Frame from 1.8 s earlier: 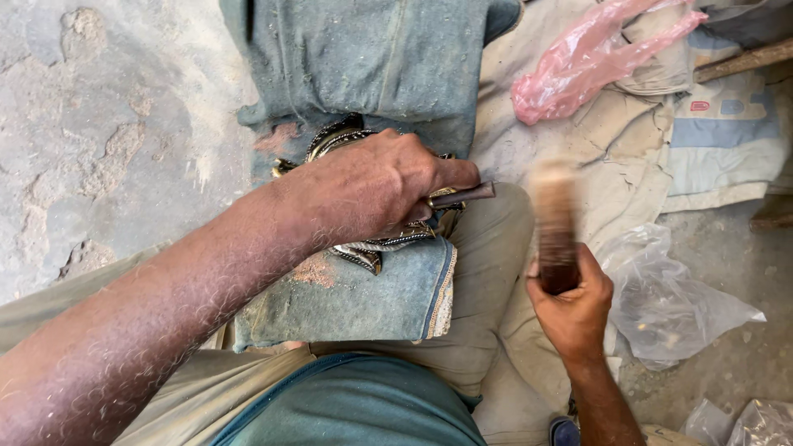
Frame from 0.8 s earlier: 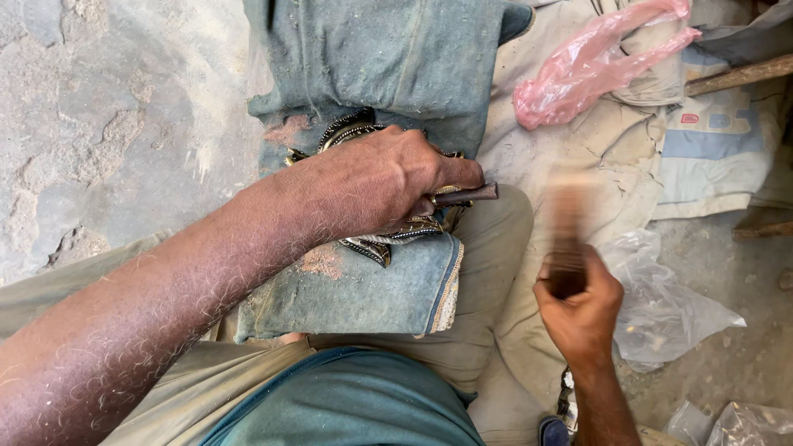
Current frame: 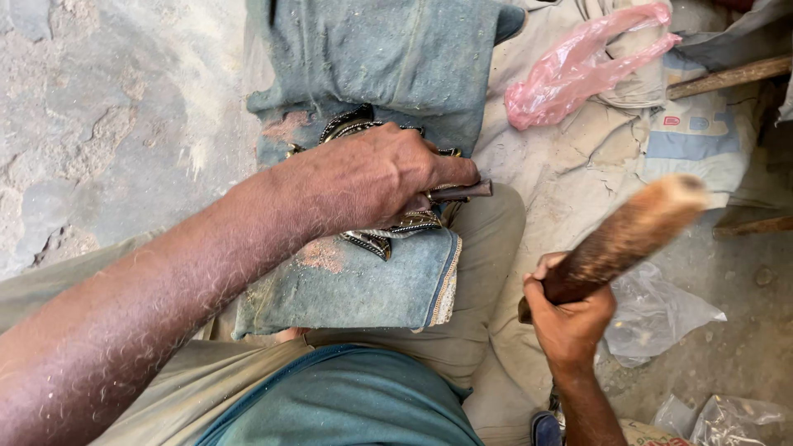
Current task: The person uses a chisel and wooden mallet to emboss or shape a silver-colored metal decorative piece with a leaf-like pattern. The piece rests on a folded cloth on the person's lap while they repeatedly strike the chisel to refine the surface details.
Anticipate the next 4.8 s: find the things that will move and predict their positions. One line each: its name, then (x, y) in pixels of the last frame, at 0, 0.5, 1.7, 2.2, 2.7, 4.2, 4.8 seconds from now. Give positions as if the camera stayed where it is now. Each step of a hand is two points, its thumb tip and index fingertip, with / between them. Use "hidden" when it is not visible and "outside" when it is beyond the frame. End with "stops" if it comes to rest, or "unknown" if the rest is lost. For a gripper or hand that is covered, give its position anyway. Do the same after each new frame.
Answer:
wooden mallet stick: (616, 244) (549, 242) (651, 258) (585, 327) (614, 246) (562, 215) (604, 211)
metal chisel: (451, 193) (452, 195) (444, 197) (419, 113) (474, 165) stops
left hand: (420, 180)/(474, 170) (429, 200)/(476, 181) (426, 209)/(473, 184) (417, 158)/(420, 119) (452, 181)/(492, 143) (444, 162)/(499, 145) (445, 161)/(494, 151)
right hand: (529, 276)/(545, 262) (531, 276)/(549, 265) (535, 273)/(552, 264) (471, 320)/(493, 305) (509, 280)/(530, 266) (536, 265)/(551, 244) (526, 256)/(546, 243)

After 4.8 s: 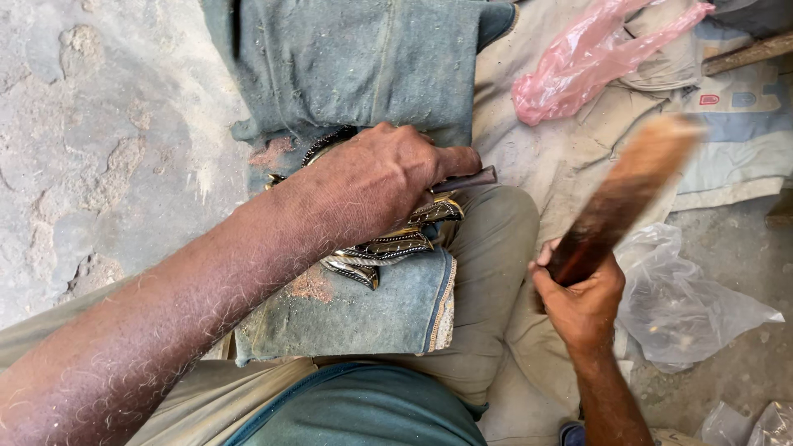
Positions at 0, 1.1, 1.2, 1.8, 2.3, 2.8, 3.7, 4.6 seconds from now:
wooden mallet stick: (613, 208) (538, 215) (601, 210) (587, 205) (584, 207) (556, 204) (642, 196) (583, 203)
metal chisel: (455, 182) (447, 186) (443, 185) (440, 186) (439, 187) (430, 184) (426, 185) (424, 185)
left hand: (427, 177)/(480, 161) (420, 177)/(472, 158) (421, 190)/(464, 164) (411, 182)/(459, 164) (419, 184)/(461, 168) (411, 172)/(453, 160) (408, 178)/(452, 163) (403, 183)/(460, 162)
right hand: (532, 260)/(552, 246) (531, 265)/(543, 247) (531, 261)/(546, 246) (532, 264)/(546, 246) (528, 257)/(543, 247) (535, 256)/(549, 246) (545, 248)/(563, 237) (556, 249)/(572, 239)

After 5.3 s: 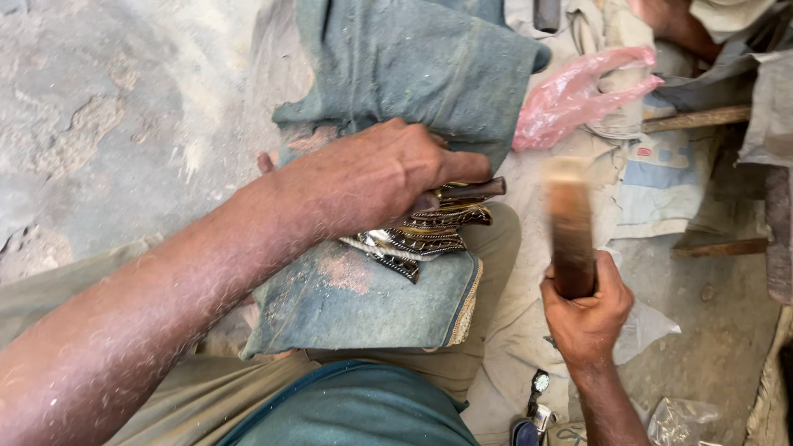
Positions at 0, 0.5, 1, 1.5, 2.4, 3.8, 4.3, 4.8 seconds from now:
wooden mallet stick: (571, 232) (650, 229) (587, 231) (592, 214) (655, 219) (563, 217) (590, 201) (625, 188)
metal chisel: (465, 191) (458, 192) (458, 195) (452, 192) (451, 192) (441, 180) stops
left hand: (433, 176)/(491, 163) (421, 175)/(487, 163) (432, 191)/(493, 169) (426, 207)/(481, 169) (418, 209)/(466, 174) (426, 209)/(453, 173) (413, 204)/(457, 165) (411, 203)/(459, 167)
right hand: (548, 275)/(568, 264) (552, 271)/(574, 257) (571, 270)/(589, 255) (574, 267)/(589, 249) (586, 275)/(601, 254) (605, 268)/(620, 233) (604, 264)/(620, 235) (601, 258)/(615, 233)

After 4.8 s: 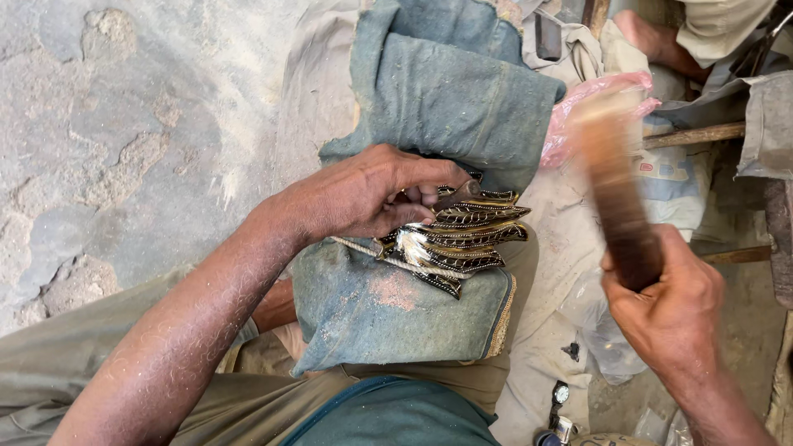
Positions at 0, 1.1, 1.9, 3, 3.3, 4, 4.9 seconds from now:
wooden mallet stick: (619, 198) (700, 243) (643, 301) (651, 313) (533, 286) (582, 296) (519, 276)
metal chisel: (451, 197) (412, 174) (509, 212) (504, 216) (500, 232) (502, 226) (504, 225)
left hand: (428, 221)/(473, 186) (412, 204)/(436, 167) (487, 231)/(510, 203) (486, 231)/(513, 205) (483, 237)/(520, 221) (487, 236)/(520, 218) (486, 236)/(515, 216)
right hand: (602, 262)/(614, 239) (571, 283)/(605, 265) (523, 342)/(555, 319) (564, 323)/(579, 323) (543, 331)/(565, 320) (520, 330)/(539, 327) (516, 322)/(532, 315)

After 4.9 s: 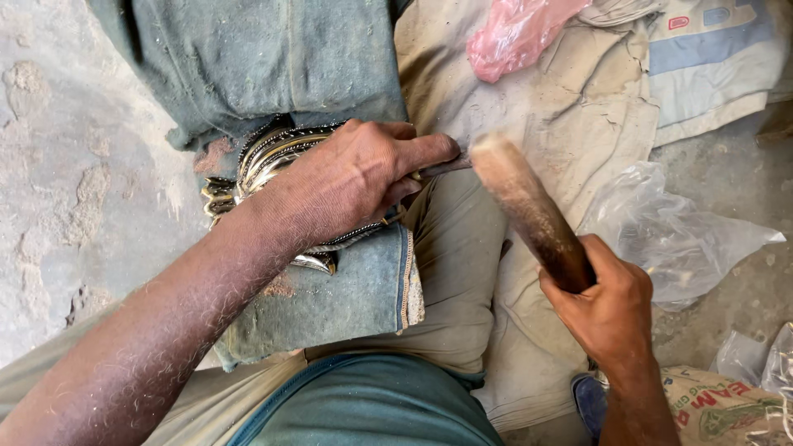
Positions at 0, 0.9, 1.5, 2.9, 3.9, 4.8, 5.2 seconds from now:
wooden mallet stick: (533, 213) (532, 204) (530, 206) (645, 195) (561, 248) (561, 226) (630, 148)
metal chisel: (440, 167) (432, 167) (434, 172) (426, 174) (450, 175) (421, 123) (433, 109)
left hand: (421, 188)/(451, 151) (415, 184)/(438, 152) (408, 190)/(453, 152) (396, 177)/(445, 150) (423, 166)/(474, 155) (408, 155)/(415, 118) (417, 146)/(441, 84)
right hand: (538, 270)/(557, 259) (530, 259)/(551, 251) (531, 259)/(549, 257) (529, 243)/(542, 255) (492, 298)/(513, 286) (516, 269)/(536, 241) (558, 227)/(573, 198)

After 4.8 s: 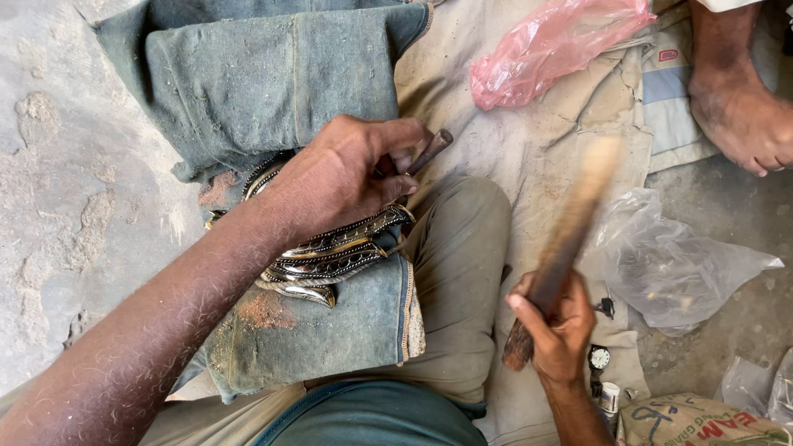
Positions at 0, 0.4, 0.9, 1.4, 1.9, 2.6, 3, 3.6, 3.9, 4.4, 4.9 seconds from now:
wooden mallet stick: (560, 254) (626, 182) (711, 149) (677, 134) (698, 148) (549, 177) (553, 181) (533, 189) (570, 177) (577, 180) (533, 183)
metal chisel: (424, 157) (436, 144) (434, 143) (432, 143) (435, 151) (433, 155) (431, 158) stops
left hand: (411, 187)/(418, 153) (420, 178)/(443, 121) (421, 177)/(439, 124) (420, 176)/(435, 124) (414, 182)/(434, 139) (413, 177)/(435, 136) (410, 182)/(436, 142) (410, 184)/(436, 140) (408, 189)/(441, 143) (404, 191)/(437, 148) (406, 188)/(437, 141)
right hand: (517, 296)/(535, 269) (557, 256)/(572, 228) (600, 219)/(629, 188) (595, 228)/(618, 192) (593, 230)/(620, 197) (597, 248)/(598, 211) (577, 242)/(591, 206) (564, 244)/(566, 215) (542, 240)/(557, 218) (542, 248)/(551, 229) (538, 248)/(543, 224)

